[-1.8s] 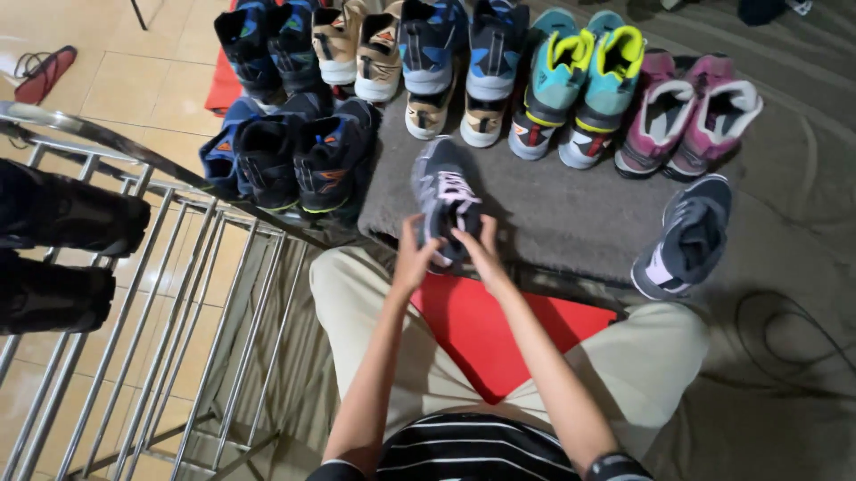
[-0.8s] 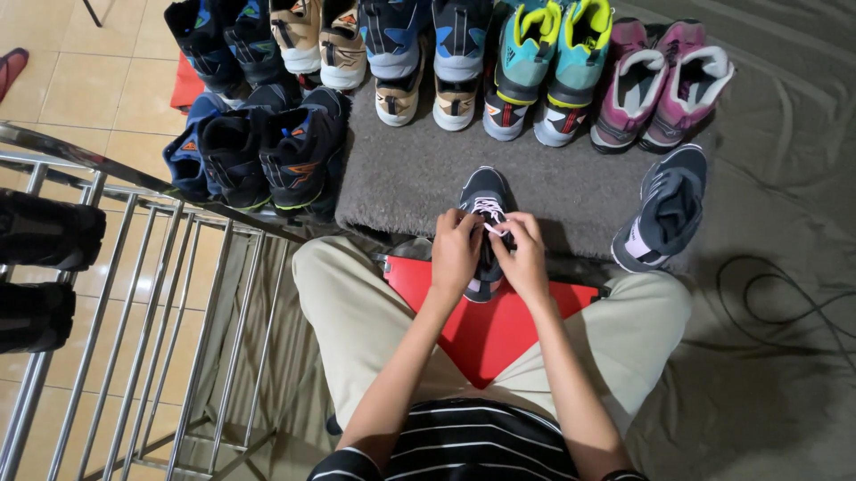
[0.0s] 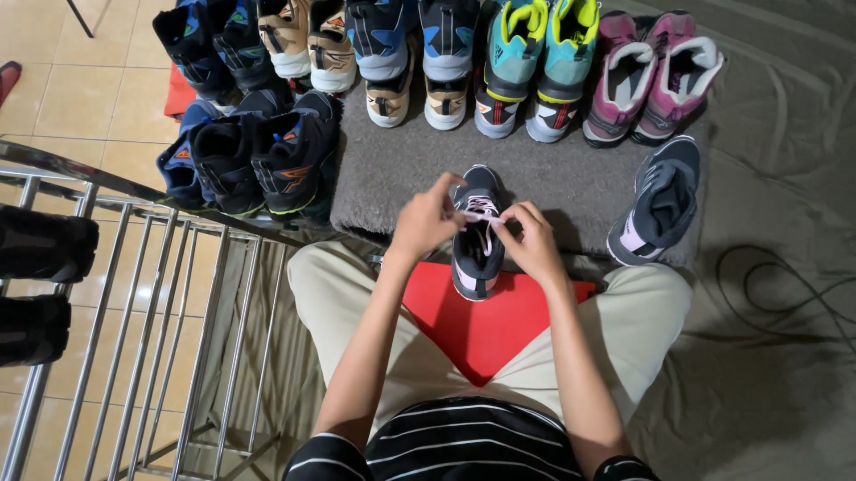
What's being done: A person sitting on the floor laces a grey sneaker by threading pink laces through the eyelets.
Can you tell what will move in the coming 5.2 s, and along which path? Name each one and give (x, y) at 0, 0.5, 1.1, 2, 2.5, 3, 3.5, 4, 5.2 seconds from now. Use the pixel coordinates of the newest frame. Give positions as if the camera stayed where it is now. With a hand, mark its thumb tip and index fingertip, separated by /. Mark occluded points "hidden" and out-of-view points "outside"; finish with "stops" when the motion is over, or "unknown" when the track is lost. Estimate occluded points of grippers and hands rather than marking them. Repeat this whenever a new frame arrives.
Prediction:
pink shoelace: (481, 214) (461, 200) (479, 210) (474, 210) (471, 211) (473, 210) (474, 210) (476, 207) (478, 204)
left hand: (462, 220)/(462, 186) (369, 165)/(369, 157) (489, 245)/(485, 233) (434, 231)/(431, 218) (465, 232)/(462, 221) stops
right hand: (496, 226)/(501, 224) (508, 211)/(507, 216) (503, 223)/(505, 223) (499, 215)/(495, 213) (478, 235)/(476, 226) (469, 235)/(477, 230) (485, 212)/(487, 216) (472, 229)/(475, 221) (471, 227)/(467, 213)

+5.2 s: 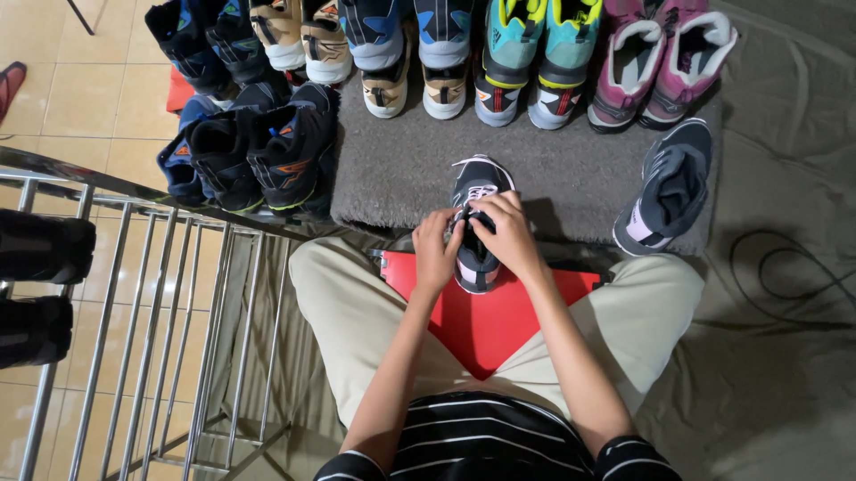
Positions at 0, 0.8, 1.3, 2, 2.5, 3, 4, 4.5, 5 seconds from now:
pink shoelace: (477, 196) (480, 199) (488, 201) (477, 201) (482, 201) (478, 199) (495, 200) stops
right hand: (471, 221)/(466, 206) (473, 212)/(475, 215) (550, 179)/(545, 181) (477, 214)/(480, 216) (499, 203)/(496, 204) (473, 220)/(474, 219) (544, 191)/(556, 174) (490, 229)/(501, 210) (489, 232)/(513, 196)

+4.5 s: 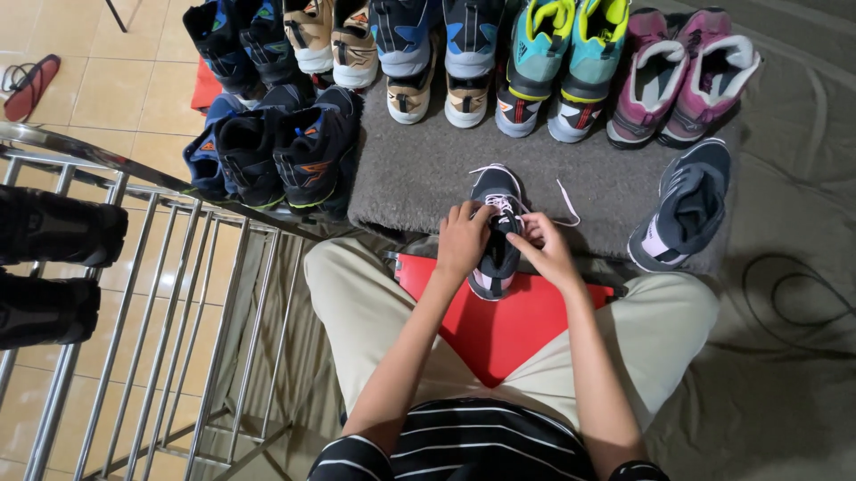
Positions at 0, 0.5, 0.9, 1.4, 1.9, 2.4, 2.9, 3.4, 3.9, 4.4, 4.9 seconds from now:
grey sneaker with pink trim: (496, 232) (496, 231) (496, 229) (497, 228) (498, 229) (497, 230) (497, 230) (500, 228) (499, 228) (491, 183) (478, 179)
pink shoelace: (506, 207) (506, 207) (506, 204) (510, 203) (512, 204) (511, 206) (507, 205) (511, 204) (510, 203) (490, 172) (466, 181)
left hand: (487, 229)/(493, 212) (490, 222)/(491, 219) (492, 219)/(490, 217) (509, 228)/(499, 219) (504, 212)/(500, 210) (497, 221)/(502, 212) (487, 210)/(485, 210) (509, 222)/(503, 209) (505, 219)/(495, 208) (482, 209)/(480, 209) (405, 235)/(405, 229)
right hand: (506, 238)/(517, 219) (504, 240)/(530, 205) (505, 239)/(520, 216) (503, 242)/(514, 214) (504, 242)/(515, 212) (509, 238)/(516, 219) (516, 226)/(516, 224) (515, 227)/(515, 223) (508, 228)/(519, 205) (506, 211)/(508, 180) (498, 211)/(502, 174)

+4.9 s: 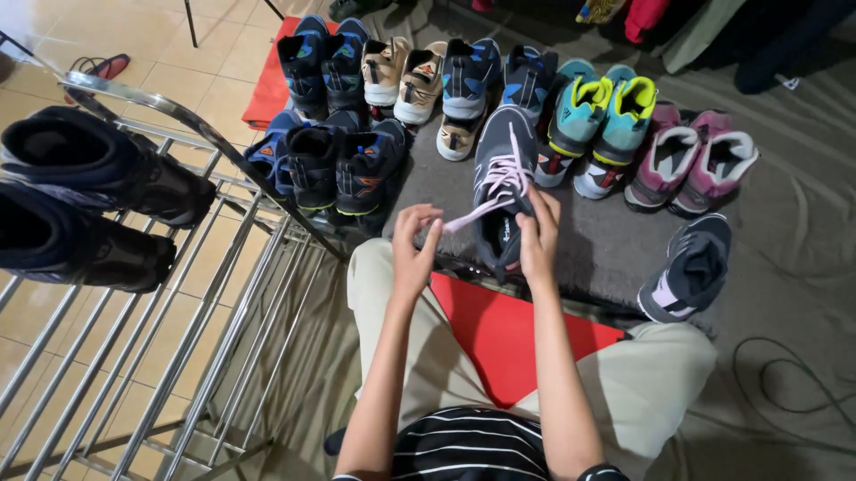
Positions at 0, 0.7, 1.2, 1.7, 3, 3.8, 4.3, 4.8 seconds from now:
grey sneaker with pink trim: (503, 187) (477, 179) (495, 180) (491, 180) (446, 206) (443, 209) (450, 218) (438, 215)
pink shoelace: (498, 180) (475, 184) (483, 186) (481, 179) (469, 215) stops
left hand: (441, 221)/(441, 216) (482, 225)/(471, 228) (417, 229)/(418, 236) (439, 231)/(441, 230) (440, 227)/(423, 206) (440, 218)/(418, 200) (459, 225)/(436, 203) (459, 218)/(405, 198)
right hand: (518, 215)/(524, 185) (494, 223)/(500, 190) (507, 206)/(523, 177) (501, 206)/(515, 177) (493, 216)/(491, 216) (480, 230)/(471, 222) (487, 217)/(482, 213) (490, 234)/(487, 215)

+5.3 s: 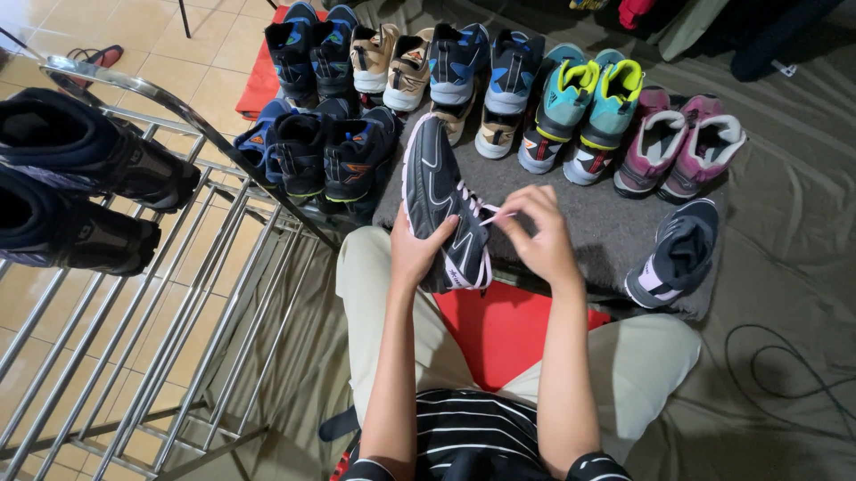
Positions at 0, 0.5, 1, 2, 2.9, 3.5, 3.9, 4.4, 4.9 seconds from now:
grey sneaker with pink trim: (443, 200) (437, 196) (434, 198) (428, 197) (415, 199) (442, 200) (435, 203) (442, 202) (445, 210)
pink shoelace: (477, 211) (474, 209) (475, 217) (466, 211) (481, 217) (471, 202) (477, 204) (496, 216) (471, 209)
left hand: (462, 220)/(430, 196) (459, 212)/(410, 191) (457, 214)/(408, 194) (452, 211)/(400, 197) (438, 208)/(385, 200) (459, 209)/(419, 200) (448, 197)/(424, 195) (460, 207)/(417, 200) (429, 215)/(427, 206)
right hand: (493, 215)/(496, 218) (489, 215)/(477, 198) (485, 222)/(483, 216) (468, 219)/(467, 208) (526, 208)/(523, 191) (476, 213)/(476, 211) (510, 191)/(513, 197) (539, 195)/(535, 196) (523, 189)/(513, 187)

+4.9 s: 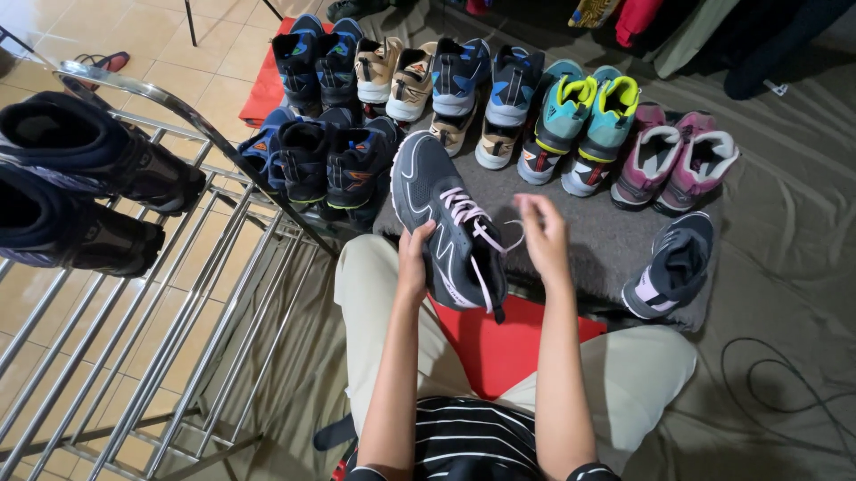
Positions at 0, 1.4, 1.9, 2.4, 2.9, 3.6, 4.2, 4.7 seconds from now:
grey sneaker with pink trim: (447, 219) (504, 223) (505, 224) (509, 223) (510, 224) (521, 225) stops
left hand: (431, 223)/(428, 214) (473, 239)/(478, 228) (459, 230)/(459, 228) (459, 236)/(456, 230) (457, 229)/(454, 234) (480, 243)/(470, 240) (439, 216)/(435, 202) (477, 240)/(476, 237)
right hand: (524, 199)/(513, 198) (521, 213)/(512, 205) (499, 221)/(512, 199) (501, 221)/(518, 196) (502, 220)/(523, 196) (516, 220)/(534, 197) (518, 226)/(536, 205) (512, 220)/(530, 198)

